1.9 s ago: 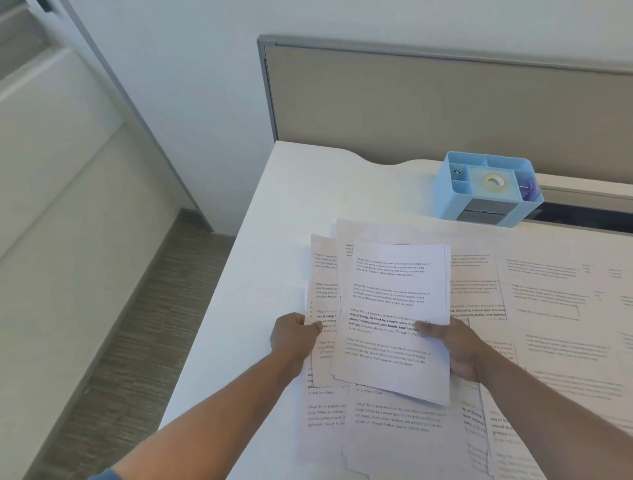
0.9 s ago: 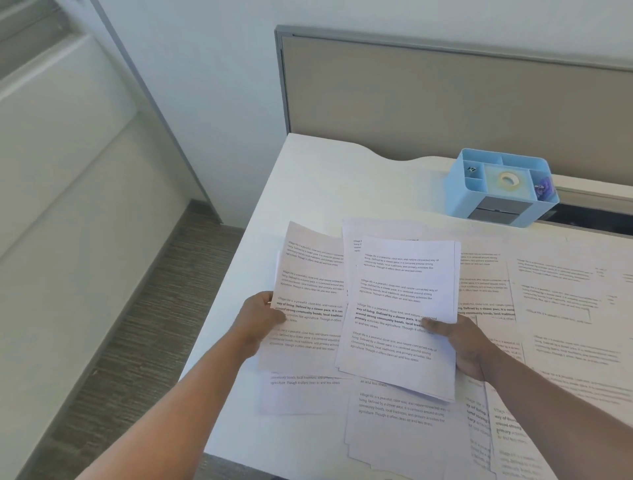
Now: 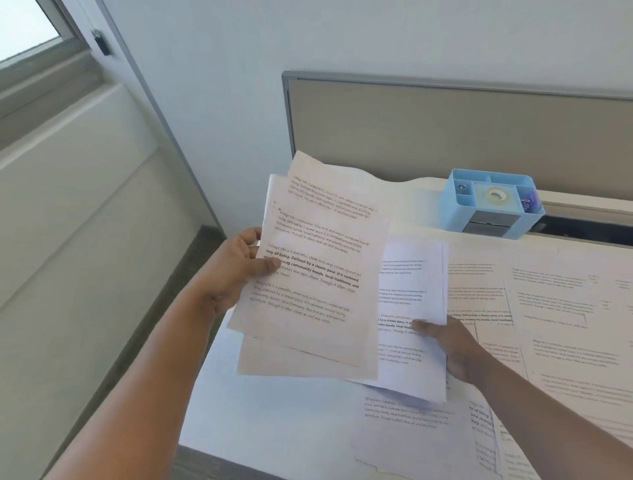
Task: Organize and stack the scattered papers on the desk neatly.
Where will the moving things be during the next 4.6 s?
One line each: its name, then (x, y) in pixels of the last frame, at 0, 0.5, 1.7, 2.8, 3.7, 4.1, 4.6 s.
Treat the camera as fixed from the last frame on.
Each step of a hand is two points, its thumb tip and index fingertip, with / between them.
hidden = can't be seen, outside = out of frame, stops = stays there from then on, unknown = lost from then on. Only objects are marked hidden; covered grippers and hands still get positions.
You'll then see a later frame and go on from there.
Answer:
stack of printed papers: (410, 319) (394, 327) (350, 337) (340, 297) (410, 341) (472, 345) (473, 358)
pair of printed sheets: (315, 267) (326, 308) hidden hidden hidden hidden hidden
left hand: (284, 271)/(282, 244) (289, 303)/(287, 272) (303, 319)/(310, 308) (300, 302)/(308, 288) (352, 336)/(354, 328) (377, 364)/(359, 347) (381, 371)/(383, 377)
right hand: (411, 327)/(408, 318) (390, 326)/(381, 318) (400, 304)/(384, 308) (363, 318)/(366, 304) (444, 351)/(438, 339) (500, 362)/(492, 349) (500, 368)/(491, 355)

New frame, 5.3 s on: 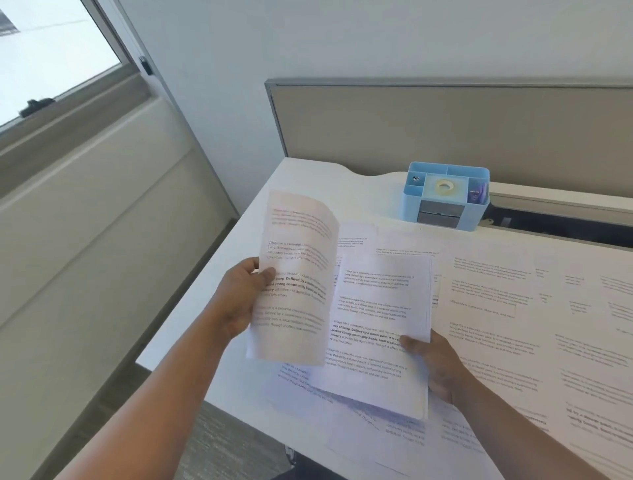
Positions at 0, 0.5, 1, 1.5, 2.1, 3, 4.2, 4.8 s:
stack of printed papers: (378, 331) (401, 334) (350, 330) (345, 326) (365, 305) (364, 286) (379, 283) (329, 298)
printed paper sheet: (295, 279) (335, 326) hidden hidden hidden hidden hidden hidden
printed paper sheet: (352, 240) (352, 240) (352, 240) (352, 240) (352, 240) (307, 254) (297, 264) hidden
left hand: (273, 273)/(278, 268) (299, 318)/(301, 311) (313, 323)/(312, 304) (308, 319)/(298, 293) (286, 294)/(283, 282) (308, 276)/(306, 274) (278, 266)/(281, 258) (296, 288)/(296, 264)
right hand: (398, 342)/(396, 329) (396, 320)/(388, 318) (379, 326)/(372, 317) (370, 333)/(370, 323) (382, 314)/(383, 304) (380, 293)/(381, 286) (365, 282)/(360, 280) (353, 298)/(354, 291)

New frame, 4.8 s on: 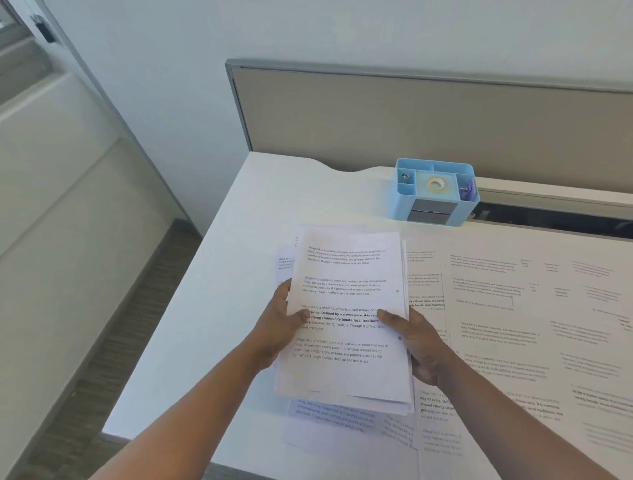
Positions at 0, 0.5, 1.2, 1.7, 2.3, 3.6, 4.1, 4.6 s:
stack of printed papers: (347, 319) (379, 310) (366, 291) (365, 294) (365, 292) (404, 330) (418, 332) (419, 333)
few printed sheets: (285, 265) (285, 265) (311, 264) (307, 264) (300, 253) (416, 334) (409, 345) (423, 282)
left hand: (307, 311)/(302, 282) (291, 296)/(281, 284) (301, 277)/(296, 275) (294, 282)/(288, 292) (274, 258)/(273, 266) (326, 295)/(325, 306) (315, 312)/(310, 311) (316, 260)/(313, 252)
right hand: (378, 317)/(372, 306) (406, 320)/(403, 304) (389, 298)/(386, 284) (391, 301)/(386, 288) (391, 301)/(387, 289) (440, 326)/(424, 311) (447, 337)/(440, 323) (446, 337)/(439, 324)

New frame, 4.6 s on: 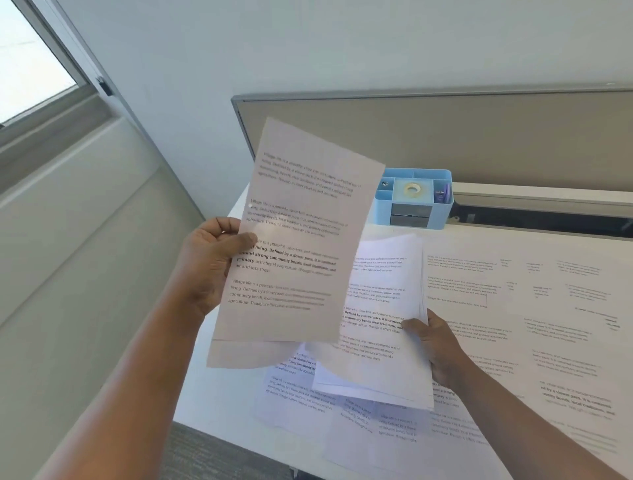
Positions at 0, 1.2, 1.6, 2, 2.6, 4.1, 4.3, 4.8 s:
stack of printed papers: (378, 322) (398, 322) (400, 328) (351, 333) (339, 335) (324, 323) (312, 325) (340, 333)
few printed sheets: (295, 242) (338, 327) (333, 318) hidden hidden hidden hidden hidden
left hand: (254, 242)/(247, 234) (298, 299)/(293, 306) (296, 297)/(288, 305) (302, 313)/(290, 293) (295, 322)/(297, 317) (280, 332)/(293, 325) (275, 329)/(286, 324) (308, 336)/(315, 332)
right hand: (402, 326)/(396, 313) (392, 314)/(385, 305) (397, 309)/(385, 309) (383, 331)/(378, 320) (368, 334)/(364, 318) (331, 358)/(335, 335) (331, 354)/(332, 338) (425, 355)/(430, 346)

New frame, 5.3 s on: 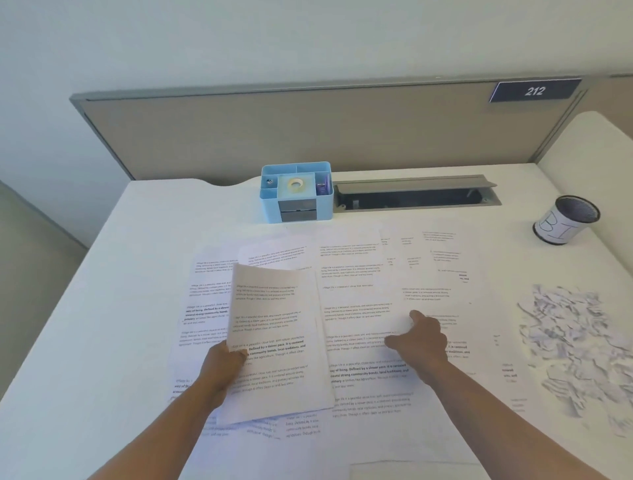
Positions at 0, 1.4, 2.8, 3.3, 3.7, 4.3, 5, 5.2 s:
stack of printed papers: (277, 341) (244, 347) (340, 332) (382, 338) (386, 337) (382, 338) (362, 337) (393, 333)
printed paper sheet: (366, 341) (301, 335) hidden hidden hidden hidden hidden hidden
printed paper sheet: hidden hidden (430, 312) (463, 347) (466, 345) (490, 322) (414, 329) hidden
left hand: (242, 352)/(247, 346) (256, 327)/(255, 343) (312, 335)/(311, 331) (357, 342)/(353, 337) (360, 342)/(354, 337) (359, 343)/(353, 340) (367, 319)/(360, 337) (367, 335)/(356, 338)
right hand: (389, 342)/(411, 315) (341, 316)/(330, 305) (403, 332)/(401, 336) (473, 334)/(481, 315) (473, 343)/(473, 335) (529, 309)/(521, 313) (451, 330)/(439, 321) (438, 330)/(426, 317)

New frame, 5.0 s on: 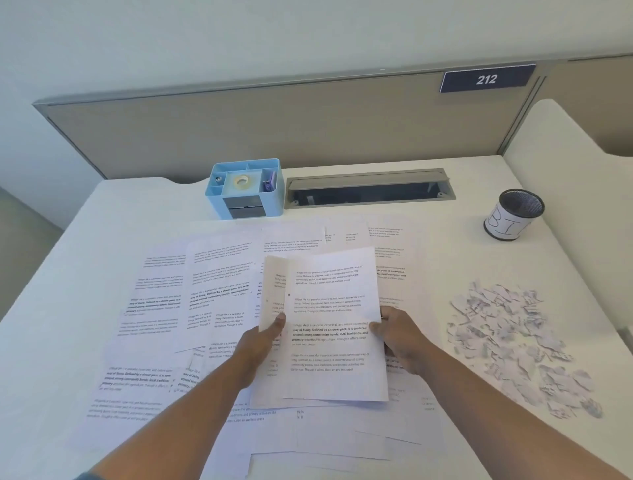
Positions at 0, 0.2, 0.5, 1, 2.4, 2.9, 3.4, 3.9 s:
stack of printed papers: (282, 332) (314, 329) (309, 330) (305, 284) (304, 311) (271, 323) (232, 317) (243, 315)
left hand: (285, 314)/(284, 331) (288, 329)/(282, 333) (281, 335)/(280, 335) (274, 308)/(275, 297) (266, 330)/(266, 313) (217, 331)/(214, 327) (188, 326)/(194, 323) (174, 314)/(172, 309)
right hand: (372, 327)/(361, 317) (358, 326)/(348, 313) (350, 326)/(343, 309) (349, 290)/(342, 279) (331, 324)/(325, 317) (292, 326)/(291, 317) (253, 318)/(255, 310) (257, 314)/(260, 307)

